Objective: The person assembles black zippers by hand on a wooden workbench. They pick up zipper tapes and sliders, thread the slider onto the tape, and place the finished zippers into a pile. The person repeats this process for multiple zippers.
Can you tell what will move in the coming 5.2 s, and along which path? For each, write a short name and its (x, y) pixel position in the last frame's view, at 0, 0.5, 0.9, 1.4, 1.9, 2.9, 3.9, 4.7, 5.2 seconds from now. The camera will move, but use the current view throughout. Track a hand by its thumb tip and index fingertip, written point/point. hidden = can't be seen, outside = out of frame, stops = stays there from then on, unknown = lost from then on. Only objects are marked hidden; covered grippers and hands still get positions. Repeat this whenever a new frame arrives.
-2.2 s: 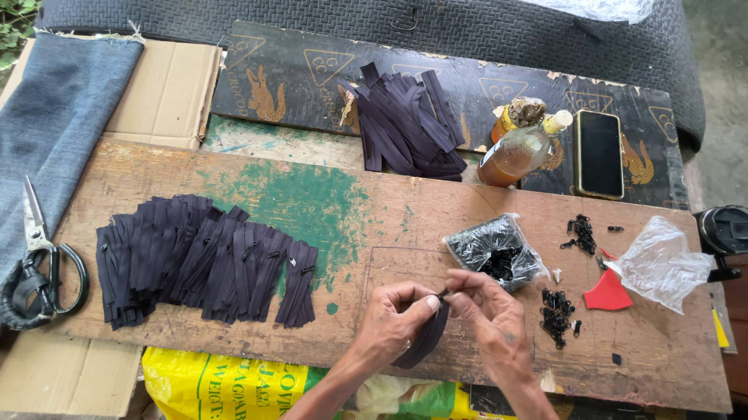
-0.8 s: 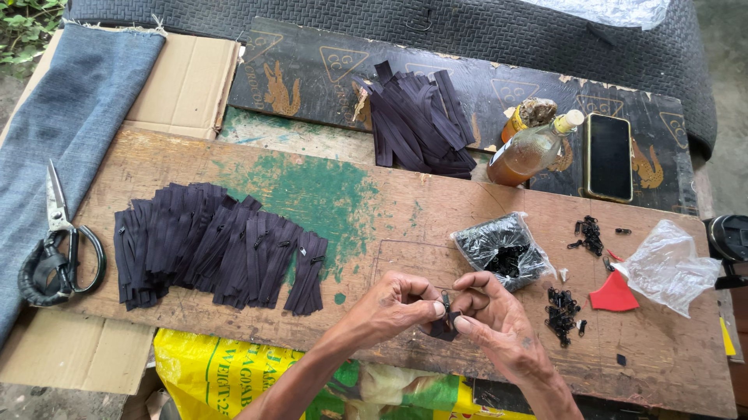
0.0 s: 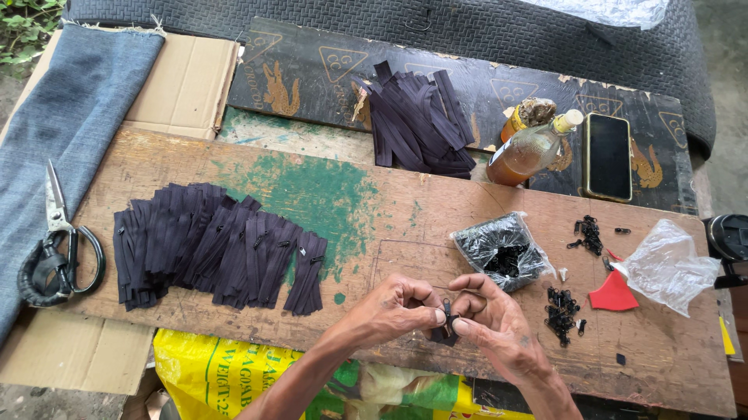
left hand: (440, 317)/(439, 322) (444, 305)/(444, 309) (445, 304)/(450, 307) (443, 303)/(450, 306) (445, 304)/(449, 309) (446, 303)/(453, 305) (443, 313)/(446, 318) (445, 311)/(453, 312) (446, 311)/(453, 310)
right hand: (459, 326)/(455, 286) (461, 318)/(461, 291) (461, 314)/(459, 294) (460, 315)/(455, 295) (458, 313)/(451, 294) (462, 314)/(458, 294) (458, 329)/(461, 300) stops

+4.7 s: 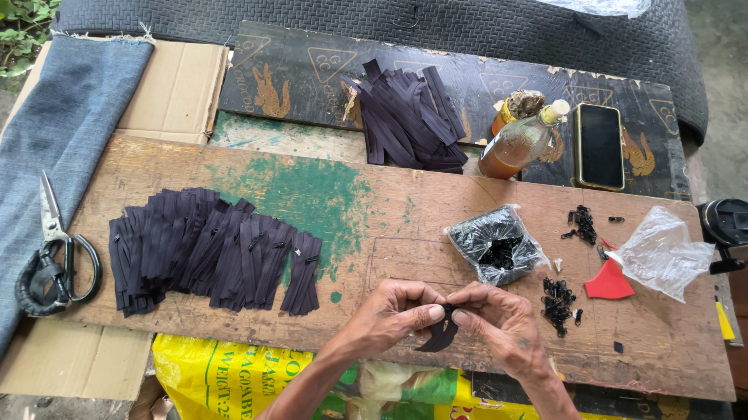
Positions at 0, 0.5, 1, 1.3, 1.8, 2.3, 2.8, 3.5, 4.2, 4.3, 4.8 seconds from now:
black zipper tape: (442, 333) (443, 333) (450, 330) (445, 328) (452, 328) (442, 326) (427, 320) (426, 327) (437, 326) stops
small black zipper slider: (449, 308) (449, 309) (452, 308) (454, 306) (455, 302) (447, 305) (430, 307) (428, 311) (439, 303) (444, 293) (438, 297)
left hand: (439, 311)/(448, 311) (440, 311)/(447, 310) (445, 309)/(447, 311) (449, 303)/(450, 306) (449, 303)/(452, 307) (440, 302)/(442, 306) (425, 293)/(430, 300) (420, 286)/(420, 301) (439, 319)/(438, 277) (440, 322)/(439, 279) (436, 283)/(436, 295)
right hand: (457, 321)/(451, 302) (457, 321)/(453, 304) (461, 314)/(460, 301) (460, 306)/(459, 302) (463, 309)/(464, 305) (450, 306)/(451, 307) (435, 319)/(434, 304) (434, 314)/(434, 312) (447, 300)/(447, 296) stops

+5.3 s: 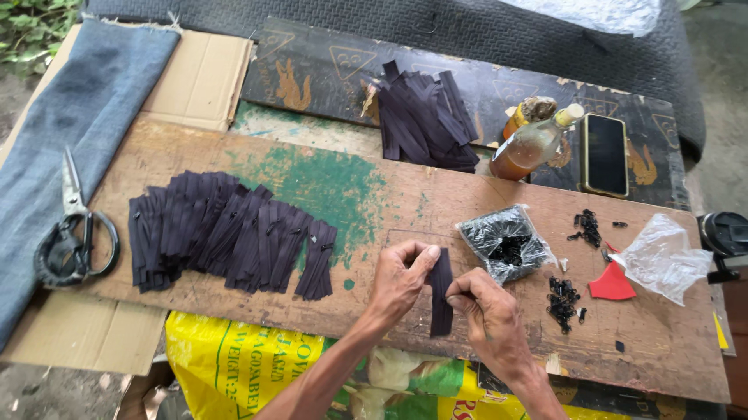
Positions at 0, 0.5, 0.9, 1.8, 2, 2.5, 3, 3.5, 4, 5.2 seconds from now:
black zipper tape: (442, 292) (453, 292) (444, 289) (445, 283) (459, 308) (453, 313) (457, 307) (421, 305) (419, 318) (441, 333)
small black zipper slider: (445, 299) (460, 280) (452, 280) (464, 307) (464, 307) (464, 307) (464, 307) (464, 307) hidden (456, 297)
left hand: (437, 248)/(440, 261) (453, 309)/(452, 266) (452, 275)/(455, 271) (409, 281)/(406, 268) (441, 323)/(439, 304) (455, 300)/(456, 289) (451, 288)/(450, 288) (427, 287)/(432, 281) (428, 291)/(431, 293) (450, 300)/(454, 307)
right hand: (455, 299)/(454, 298) (467, 279)/(469, 278) (459, 283)/(459, 280) (487, 282)/(486, 274) (473, 298)/(481, 274) (464, 302)/(463, 292) (471, 285)/(462, 281) (482, 302)/(473, 295) (465, 325)/(462, 319) (471, 302)/(467, 289)

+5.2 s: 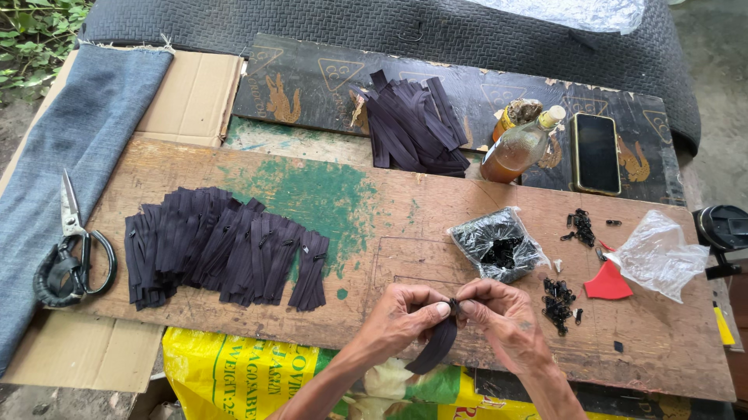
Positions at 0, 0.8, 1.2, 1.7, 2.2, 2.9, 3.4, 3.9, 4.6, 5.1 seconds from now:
black zipper tape: (438, 341) (436, 339) (436, 338) (437, 339) (435, 341) (442, 320) (446, 327) (445, 329) (443, 334) (444, 336)
small black zipper slider: (453, 303) (454, 304) (480, 291) (456, 305) (453, 306) (442, 296) (446, 304) (447, 305) stops
right hand: (468, 308)/(464, 295) (466, 307)/(467, 292) (490, 289)/(484, 283) (466, 308)/(460, 297) (458, 313)/(454, 303) (455, 311)/(455, 277) (458, 325)/(459, 283) (456, 326)/(457, 284) (460, 327)/(452, 317) (459, 320)/(460, 293)

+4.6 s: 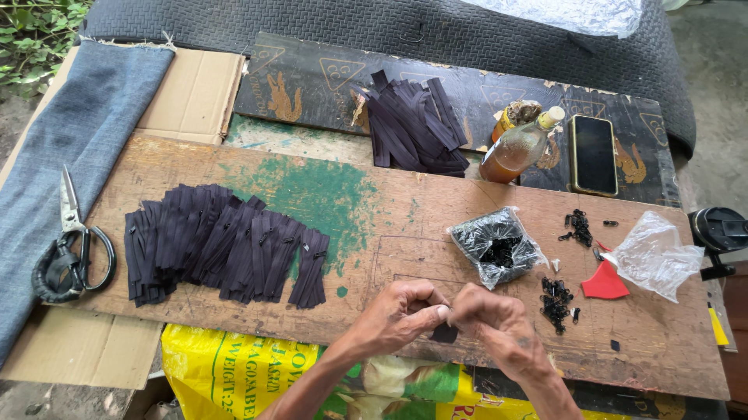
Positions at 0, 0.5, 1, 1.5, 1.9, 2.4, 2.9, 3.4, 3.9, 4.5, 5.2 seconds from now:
black zipper tape: (444, 331) (446, 333) (444, 336) (449, 333) (449, 335) (453, 334) (458, 338) (456, 335) (458, 323) (444, 321) (443, 328)
left hand: (446, 313)/(446, 315) (445, 308)/(451, 310) (444, 310)/(450, 311) (446, 310)/(451, 311) (447, 310)/(453, 310) (456, 309)/(454, 310) (453, 306)/(457, 310) (451, 307)/(454, 310) (450, 301)/(453, 304) (444, 293)/(443, 301) (446, 292)/(446, 302)
right hand: (461, 325)/(453, 315) (461, 318)/(461, 291) (462, 318)/(457, 299) (463, 317)/(458, 298) (464, 318)/(460, 302) (466, 309)/(465, 304) (467, 313)/(470, 305) (465, 312)/(467, 305) (479, 308)/(480, 290) (457, 317)/(455, 302) (460, 304)/(459, 298)

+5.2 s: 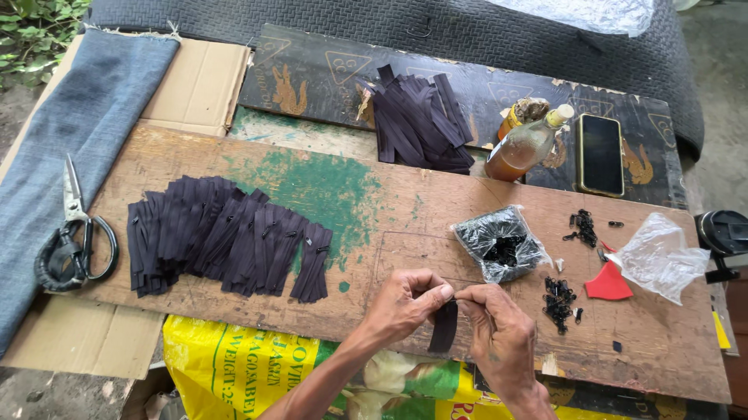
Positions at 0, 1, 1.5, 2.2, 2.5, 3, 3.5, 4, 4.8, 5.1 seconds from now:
black zipper tape: (444, 324) (446, 302) (448, 304) (434, 308) (432, 304) (442, 298) (446, 303) (426, 308) (332, 270) (330, 262)
small black zipper slider: (453, 297) (454, 291) (461, 276) (444, 289) (439, 298) (450, 281) (458, 271) (435, 295) hidden hidden
left hand: (448, 288)/(448, 299) (455, 306)/(458, 270) (456, 302)/(450, 265) (441, 271)/(446, 285) (434, 264)/(440, 279) (453, 296)/(455, 269) (455, 301)/(461, 271) (432, 272)/(432, 283) (327, 275)/(316, 254) (303, 262)/(289, 253)
right hand: (462, 301)/(461, 294) (463, 288)/(461, 287) (469, 276)/(472, 278) (450, 288)/(450, 287) (447, 297)/(444, 293) (459, 282)/(465, 278) (463, 273)/(474, 269) (440, 297)/(434, 292) (396, 289)/(396, 276) (334, 250)/(332, 234)

